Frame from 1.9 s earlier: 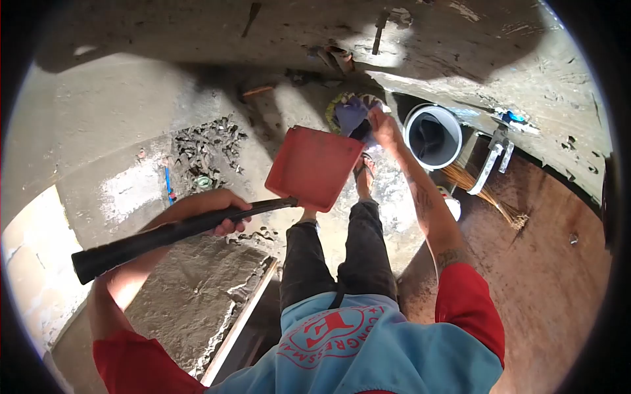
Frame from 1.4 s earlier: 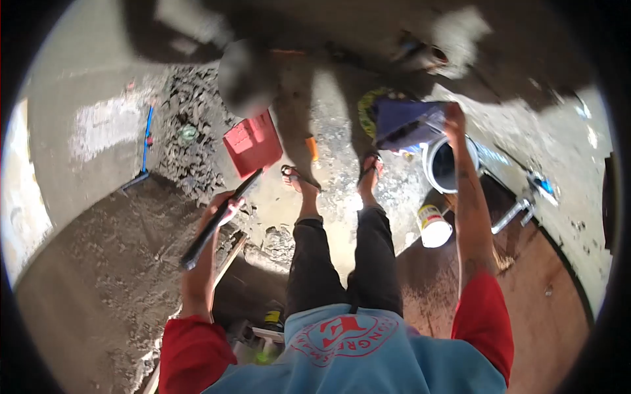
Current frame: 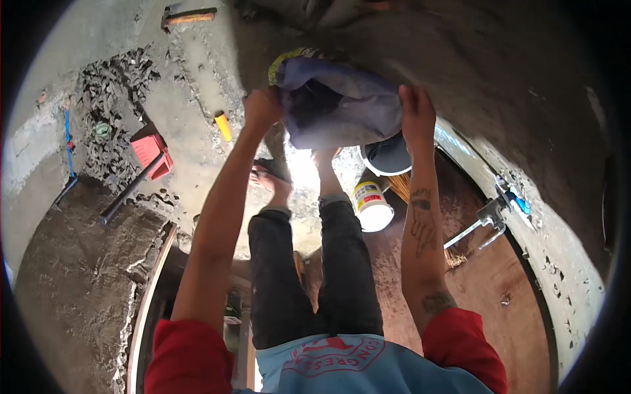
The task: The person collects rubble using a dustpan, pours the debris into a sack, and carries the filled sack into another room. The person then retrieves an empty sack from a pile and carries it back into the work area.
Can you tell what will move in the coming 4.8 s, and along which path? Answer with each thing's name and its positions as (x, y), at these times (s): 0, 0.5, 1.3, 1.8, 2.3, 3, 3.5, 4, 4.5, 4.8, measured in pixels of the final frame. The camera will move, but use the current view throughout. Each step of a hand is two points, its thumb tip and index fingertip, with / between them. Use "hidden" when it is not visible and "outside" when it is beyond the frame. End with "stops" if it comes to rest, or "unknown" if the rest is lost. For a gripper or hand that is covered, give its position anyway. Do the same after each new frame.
red long-handled dustpan: (152, 157) (152, 157) (147, 161) (147, 123) (135, 77) (149, 49) (192, 25) (198, 28) stops
blue and green printed sack: (335, 101) (346, 82) (342, 86) (331, 86) stops
wooden-handled claw hammer: (188, 17) (188, 17) (188, 17) (188, 17) (188, 17) (207, 22) (230, 57) (269, 38) (228, 30) (253, 36)
left hand: (281, 94)/(274, 97) (275, 83)/(274, 76) (112, 202)/(114, 202) (76, 199)/(73, 198) (52, 148)/(51, 140) (44, 125)/(45, 119) (74, 53)/(78, 44) (92, 51)/(97, 42) (94, 60)/(99, 48) (92, 57)/(97, 42)
right hand: (403, 87)/(406, 91) (419, 103)/(423, 107) (423, 118)/(439, 115) (198, 93)/(207, 74) (196, 32)/(201, 25) (219, 27)/(219, 21) (227, 77)/(231, 88) (259, 32)/(262, 39) (201, 42)/(220, 31) (228, 39)/(249, 36)

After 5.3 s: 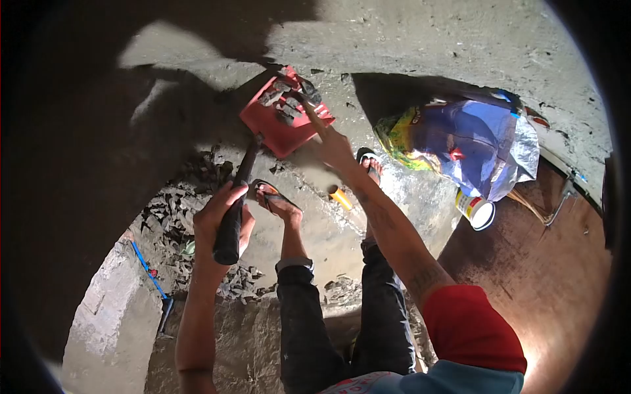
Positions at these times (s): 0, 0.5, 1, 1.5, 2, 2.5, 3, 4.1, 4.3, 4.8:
red long-handled dustpan: (285, 115) (262, 121) (252, 111) (242, 108) (252, 107) (251, 106) (258, 107) (375, 193) (440, 278) outside
wooden-handled claw hammer: (314, 117) (309, 95) (320, 107) (269, 93) (353, 114) (286, 115) (338, 119) (502, 256) (523, 282) (532, 291)
left hand: (244, 215)/(248, 190) (252, 219)/(255, 194) (234, 233)/(236, 209) (238, 214)/(239, 190) (240, 231)/(241, 204) (239, 226)/(240, 201) (225, 216)/(230, 198) (378, 360)/(371, 338) (404, 375)/(401, 359) outside
right hand: (314, 144)/(321, 105) (284, 114)/(294, 97) (320, 130)/(328, 108) (266, 111)/(267, 94) (334, 116)/(336, 121) (283, 138)/(288, 131) (314, 131)/(316, 134) (506, 286)/(508, 277) (522, 300)/(525, 292) (526, 297)/(528, 297)

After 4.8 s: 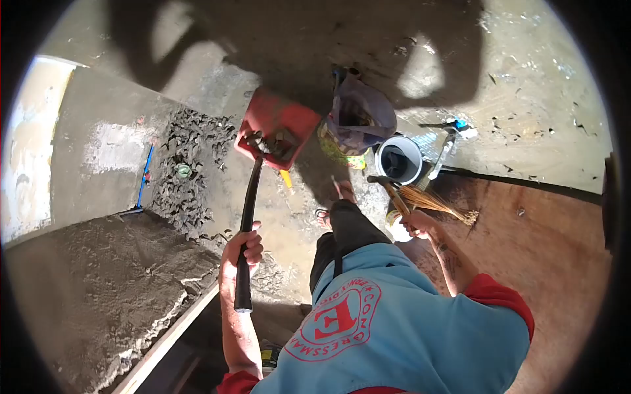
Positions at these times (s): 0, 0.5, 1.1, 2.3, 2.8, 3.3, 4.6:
red long-handled dustpan: (276, 130) (379, 131) (386, 129) (264, 285) (263, 292) (219, 257) (193, 237)
wooden-handled claw hammer: (396, 200) (429, 228) (442, 240) (363, 201) (312, 169) (258, 145) (166, 202)
left hand: (251, 234)/(256, 226) (394, 195)/(395, 199) (431, 171)/(418, 172) (274, 295)/(278, 292) (268, 311)/(270, 312) (225, 280)/(225, 278) (212, 264)/(211, 261)
right hand: (400, 221)/(404, 223) (428, 250)/(433, 252) (440, 258)/(443, 259) (374, 216)/(378, 215) (328, 181)/(333, 178) (273, 135)/(271, 132) (172, 201)/(173, 198)

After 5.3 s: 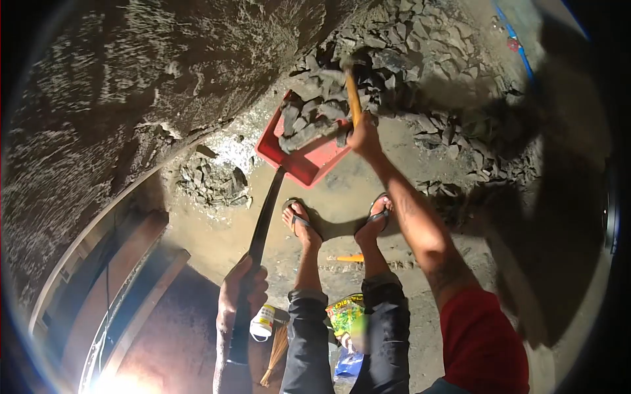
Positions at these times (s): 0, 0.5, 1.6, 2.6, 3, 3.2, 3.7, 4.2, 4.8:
red long-handled dustpan: (305, 144) (309, 146) (323, 122) (309, 139) (309, 140) (318, 183) (327, 368) outside outside
wooden-handled claw hammer: (353, 98) (426, 90) (419, 74) (368, 182) (423, 326) (387, 365) outside outside (326, 391)
left hand: (246, 259)/(254, 259) (252, 284)/(251, 279) (256, 245)/(249, 245) (241, 249)/(238, 252) (255, 214)/(239, 218) (234, 268)/(224, 273) (225, 387)/(217, 385) outside outside
right hand: (350, 124)/(360, 114) (428, 128)/(436, 125) (430, 108)/(434, 100) (369, 217)/(377, 209) (398, 345)/(399, 342) (370, 371)/(368, 376) outside outside (330, 392)/(325, 387)

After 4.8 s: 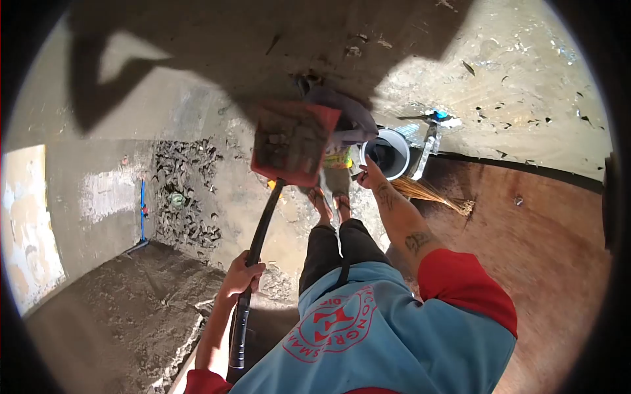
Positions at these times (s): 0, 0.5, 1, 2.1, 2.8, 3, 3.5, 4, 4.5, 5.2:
red long-handled dustpan: (292, 144) (341, 136) (343, 126) (345, 148) (274, 165) (249, 184) (242, 235) (254, 231) stops
blue and green printed sack: (343, 123) (334, 115) (333, 115) (331, 131) (335, 138) (333, 140) (331, 142) (331, 141) (331, 154) (334, 146)
wooden-handled claw hammer: (369, 158) (377, 147) (371, 143) (392, 145) (386, 144) (377, 147) (365, 146) (355, 140) (364, 150) (364, 137)
left hand: (264, 265)/(257, 263) (274, 211)/(268, 207) (291, 136)/(285, 139) (290, 117)/(294, 131) (216, 212)/(232, 209) (229, 239)/(241, 239) (241, 254)/(244, 247) (288, 164)/(279, 167) (300, 153)/(298, 155) (300, 113)/(304, 116)
right hand: (364, 153)/(358, 166) (368, 142)/(362, 141) (359, 153)/(358, 153) (376, 151)/(375, 151) (374, 148)/(374, 148) (371, 152)/(373, 152) (368, 148)/(367, 148) (360, 148)/(361, 151) (369, 170)/(371, 172) (365, 156)/(368, 159)

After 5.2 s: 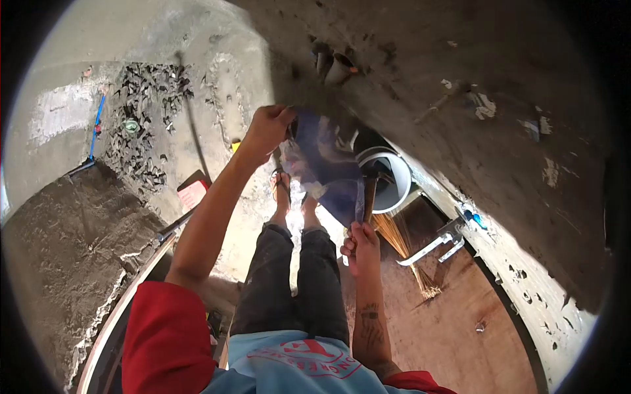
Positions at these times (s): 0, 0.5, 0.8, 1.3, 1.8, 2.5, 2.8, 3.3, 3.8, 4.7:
red long-handled dustpan: (193, 196) (193, 196) (193, 196) (193, 196) (177, 211) (144, 215) (121, 186) (122, 152) (127, 151) (128, 151)
blue and green printed sack: (323, 163) (337, 136) (338, 123) (316, 116) stops
wooden-handled claw hammer: (370, 195) (368, 200) (355, 222) (323, 241) (251, 229) (123, 193) (111, 131) (95, 109) (111, 97) (117, 92)
left hand: (292, 112)/(297, 120) (299, 91)/(280, 96) (282, 92)/(274, 95) (242, 184)/(229, 179) (163, 222)/(164, 224) (128, 256)/(125, 253) (100, 232)/(98, 229) (92, 174)/(92, 172) (97, 169)/(97, 167) (100, 173)/(100, 171)
right hand: (356, 224)/(359, 232) (377, 208)/(369, 217) (347, 246)/(344, 256) (319, 269)/(319, 264) (258, 269)/(270, 245) (133, 214)/(139, 217) (111, 137)/(122, 130) (96, 106)/(99, 101) (114, 92)/(114, 90) (120, 89)/(121, 89)

